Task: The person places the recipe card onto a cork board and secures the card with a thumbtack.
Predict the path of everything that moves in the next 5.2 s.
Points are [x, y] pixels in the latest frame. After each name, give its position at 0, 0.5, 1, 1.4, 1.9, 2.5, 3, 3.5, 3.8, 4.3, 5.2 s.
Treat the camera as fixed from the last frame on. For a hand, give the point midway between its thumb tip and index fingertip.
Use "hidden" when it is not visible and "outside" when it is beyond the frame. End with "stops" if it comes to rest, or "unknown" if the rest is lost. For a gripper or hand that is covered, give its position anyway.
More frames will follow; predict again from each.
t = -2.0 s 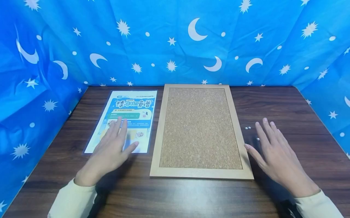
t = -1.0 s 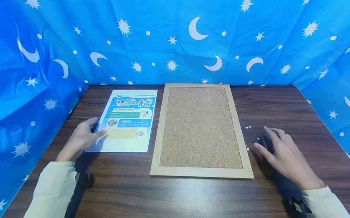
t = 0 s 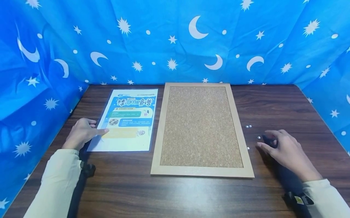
laminated recipe card: [127, 117] [128, 117] [127, 117] [125, 117] [120, 105] [139, 97] [167, 104] [188, 111] [196, 115] [199, 121] [199, 124]
silver thumbtack: [248, 148] [248, 148] [248, 148] [248, 148] [248, 148] [248, 148] [248, 148] [248, 148] [252, 142] [241, 129] [203, 102]
left hand: [93, 127] [94, 127] [91, 125] [88, 123] [82, 116] [101, 108] [127, 113] [148, 116] [156, 118] [162, 124] [162, 129]
right hand: [251, 138] [249, 140] [244, 143] [243, 144] [242, 145] [239, 146] [238, 147] [239, 148] [243, 143] [233, 129] [196, 103]

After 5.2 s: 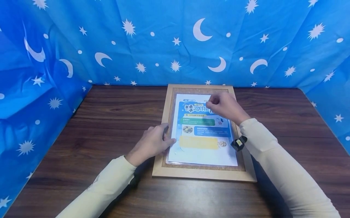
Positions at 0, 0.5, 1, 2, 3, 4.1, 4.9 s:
silver thumbtack: [207, 104] [189, 101] [182, 99] stops
left hand: [164, 131] [173, 133] [176, 141] unknown
right hand: [199, 105] [181, 101] [175, 98] stops

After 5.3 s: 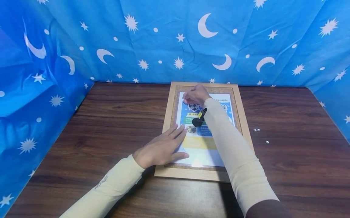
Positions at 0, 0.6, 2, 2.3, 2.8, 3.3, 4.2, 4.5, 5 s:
silver thumbtack: [258, 130] [258, 130] [258, 130] [258, 130] [259, 129] [260, 121] [246, 108] [241, 104] [235, 101]
right hand: [176, 96] [183, 94] [246, 121] [251, 128] [249, 129] [250, 120] [237, 106] [233, 104] [227, 101]

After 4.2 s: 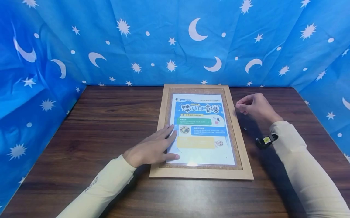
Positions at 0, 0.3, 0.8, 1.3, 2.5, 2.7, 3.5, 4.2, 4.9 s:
silver thumbtack: [236, 107] [232, 104] [226, 101] [221, 99] [217, 100] stops
right hand: [228, 106] [224, 104] [218, 101] [213, 98] [210, 98] stops

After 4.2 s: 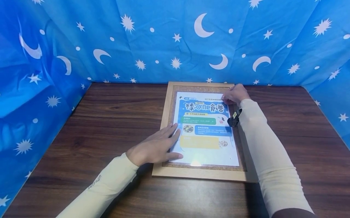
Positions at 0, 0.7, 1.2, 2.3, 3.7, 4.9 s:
silver thumbtack: hidden hidden hidden [251, 129] [211, 128] [176, 150]
right hand: [215, 98] [215, 98] [220, 98] [242, 128] [204, 129] [171, 150]

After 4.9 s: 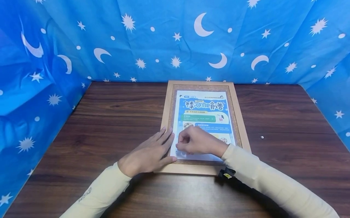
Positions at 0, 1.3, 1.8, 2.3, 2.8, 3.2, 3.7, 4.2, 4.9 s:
right hand: [172, 148] [170, 149] [171, 149] [172, 148] [171, 148] [172, 149] [172, 148] [175, 145] [210, 129]

